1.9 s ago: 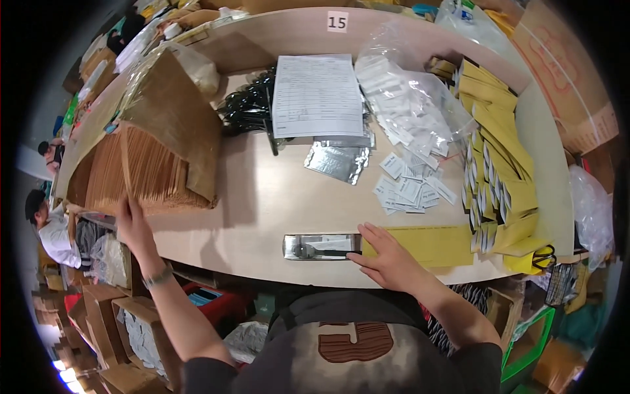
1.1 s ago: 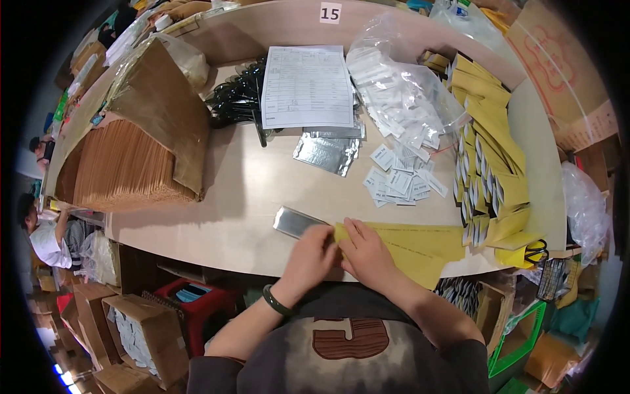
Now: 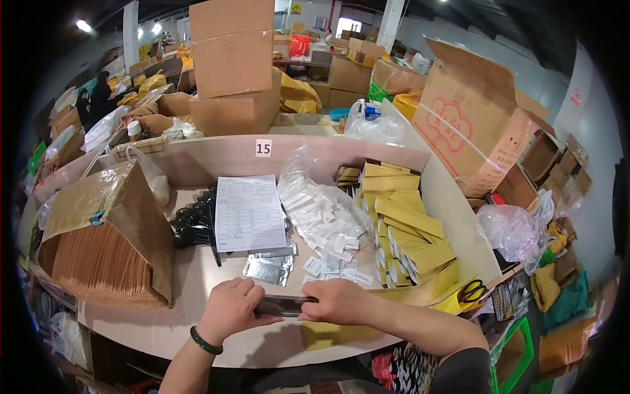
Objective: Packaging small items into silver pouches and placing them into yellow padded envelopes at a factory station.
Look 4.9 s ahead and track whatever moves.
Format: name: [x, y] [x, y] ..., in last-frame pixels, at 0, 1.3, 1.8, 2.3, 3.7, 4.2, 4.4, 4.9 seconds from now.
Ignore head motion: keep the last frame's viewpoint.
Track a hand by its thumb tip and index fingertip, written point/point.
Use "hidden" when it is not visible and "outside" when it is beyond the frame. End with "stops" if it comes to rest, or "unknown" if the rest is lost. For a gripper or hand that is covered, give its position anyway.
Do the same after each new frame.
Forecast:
long metal scoop tray: [281, 306] [280, 339] [255, 338] stops
yellow paper sleeve: [342, 334] [352, 317] [342, 329] stops
black plastic spoon: [216, 251] [216, 251] [216, 251] hidden [194, 314] [257, 335] stops
silver foil pouch: hidden hidden hidden [266, 270] [255, 307] [268, 334] [247, 336] [247, 336]
small white packets: hidden hidden [348, 256] [300, 271] [266, 314] [272, 331] [266, 333] [266, 333]
left hand: [277, 319]/[254, 302] [274, 362]/[268, 330] [328, 352]/[324, 330] [220, 266]/[222, 261] [200, 332]/[203, 329] [240, 334]/[241, 331] [130, 275]/[128, 271] [114, 297]/[113, 292]
right hand: [302, 320]/[319, 308] [303, 333]/[308, 333] [356, 264]/[357, 261] [312, 274]/[315, 272] [274, 309]/[271, 301] [289, 351]/[277, 340] [281, 351]/[272, 340] [300, 351]/[287, 342]

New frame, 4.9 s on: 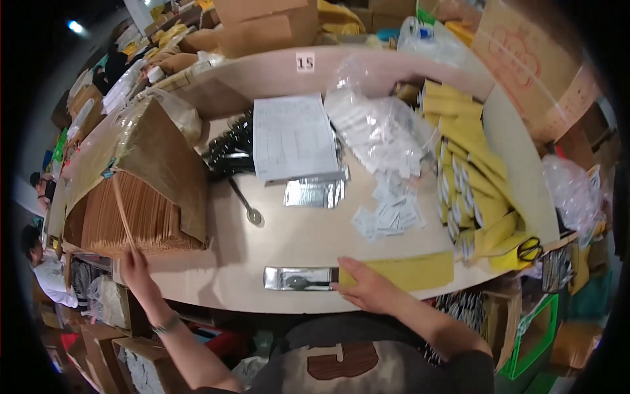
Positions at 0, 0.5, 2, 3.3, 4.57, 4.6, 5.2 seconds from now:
long metal scoop tray: [300, 279] [300, 279] [336, 271] [302, 283] stops
yellow paper sleeve: [400, 273] [386, 273] hidden hidden hidden hidden hidden
wooden chopsticks: [123, 214] [302, 269] hidden hidden hidden hidden hidden
black plastic spoon: [246, 204] [246, 204] [246, 204] [241, 199] [294, 261] [288, 257] [305, 287]
silver foil pouch: hidden hidden hidden [308, 196] [306, 194] [306, 190] [304, 276]
small white packets: hidden hidden hidden hidden [312, 210] [312, 210] [311, 277]
left hand: [144, 250]/[143, 245] [293, 274]/[276, 268] [342, 313]/[341, 298] [254, 214]/[237, 199] [287, 279]/[283, 276] [281, 276]/[277, 270] [292, 287]/[296, 281]
right hand: [344, 295]/[331, 284] [331, 295]/[320, 279] [383, 290]/[382, 274] [379, 227]/[382, 225] [321, 206]/[320, 203] [322, 206]/[321, 203] [332, 288]/[320, 276]

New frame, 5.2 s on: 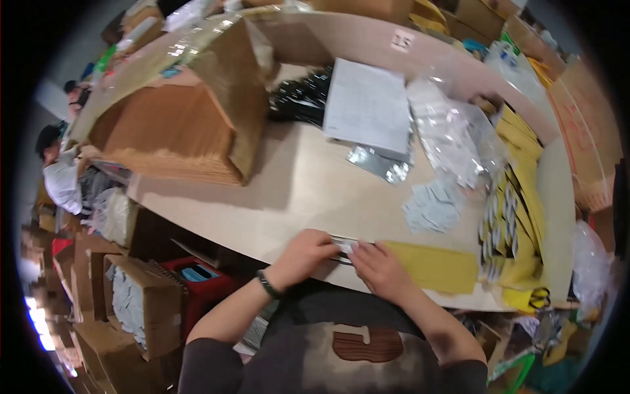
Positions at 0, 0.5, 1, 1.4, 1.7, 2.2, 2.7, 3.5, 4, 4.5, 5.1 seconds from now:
long metal scoop tray: [341, 250] [341, 250] [341, 250] [341, 250] [334, 234] [361, 226] [379, 235] [339, 252] stops
yellow paper sleeve: [427, 267] [427, 267] [427, 267] [432, 277] [427, 279] [526, 246] [539, 239] stops
yellow paper sleeve: hidden hidden hidden hidden hidden [434, 274] [443, 276] [417, 272] stops
wooden chopsticks: hidden hidden [271, 191] [342, 247] hidden hidden hidden hidden hidden hidden hidden
black plastic spoon: hidden hidden hidden hidden hidden hidden hidden hidden hidden [292, 172] [305, 172]
silver foil pouch: [343, 245] [329, 245] [329, 245] [337, 242] hidden hidden hidden hidden hidden hidden hidden
small white packets: hidden hidden hidden hidden hidden hidden hidden hidden [432, 214] [407, 226] [383, 189]
left hand: [327, 253]/[333, 248] [214, 149]/[212, 147] [250, 218]/[255, 218] [314, 241]/[311, 231] [357, 260]/[354, 241] [333, 258]/[318, 241] [347, 276]/[352, 250] [336, 172]/[344, 157] [341, 130]/[343, 116] [330, 178]/[335, 156] [309, 188]/[306, 178]
right hand: [364, 267]/[358, 251] [374, 272]/[368, 260] [377, 273]/[366, 259] [362, 279]/[359, 260] [362, 278]/[369, 257] [463, 229]/[466, 221] [386, 273]/[400, 272] [470, 187]/[471, 189] [446, 216]/[446, 211] [416, 236]/[421, 231] [396, 188]/[398, 184]

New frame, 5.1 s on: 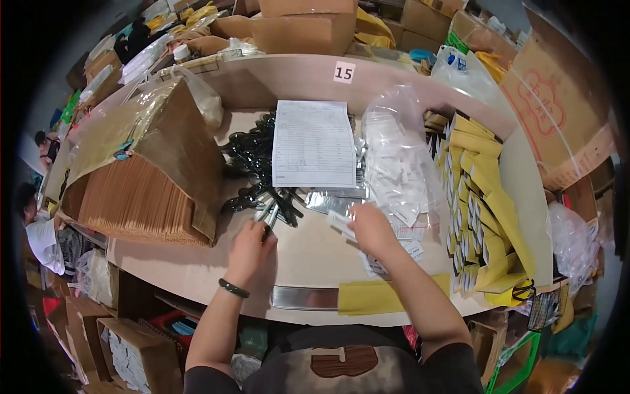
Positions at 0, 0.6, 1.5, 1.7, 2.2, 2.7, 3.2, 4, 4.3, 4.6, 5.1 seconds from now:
long metal scoop tray: [305, 298] [305, 298] [305, 298] [305, 298] [305, 298] [305, 298] [328, 290] [309, 244] [301, 226] [384, 278] [322, 292]
yellow paper sleeve: [506, 231] [506, 231] [506, 231] [506, 231] [491, 203] hidden hidden hidden hidden hidden hidden
yellow paper sleeve: [387, 296] [387, 296] [387, 296] [387, 296] [387, 296] [397, 298] [395, 305] [400, 302] [520, 228] [503, 228] [503, 228]
yellow paper sleeve: hidden hidden hidden hidden hidden hidden hidden hidden [399, 296] [399, 296] [412, 304]
wooden chopsticks: hidden hidden hidden hidden [163, 213] [296, 288] [325, 281] hidden hidden hidden hidden
black plastic spoon: [269, 222] [250, 247] [292, 294] [302, 296] [302, 296] [302, 296] hidden hidden hidden hidden hidden
silver foil pouch: [331, 205] [330, 211] [286, 289] [296, 289] [296, 289] [296, 289] hidden hidden hidden hidden hidden
small white packets: [341, 226] [329, 233] [322, 283] [320, 294] [320, 294] [320, 294] hidden hidden hidden hidden hidden
left hand: [269, 238]/[265, 228] [237, 266]/[235, 258] [148, 212]/[147, 206] [150, 205]/[149, 196] [156, 267]/[155, 259] [257, 289]/[257, 283] [322, 298]/[318, 280] [320, 291]/[334, 272] [277, 281]/[272, 264] [352, 322]/[353, 300] [288, 322]/[281, 296]
right hand: [353, 223]/[354, 218] [343, 232]/[346, 228] [322, 313]/[312, 298] [398, 272]/[397, 255] [498, 200]/[501, 198] [346, 319]/[352, 306] [339, 314]/[345, 301] [336, 309]/[332, 301] [449, 226]/[451, 213] [364, 315]/[367, 301] [353, 298]/[363, 299]

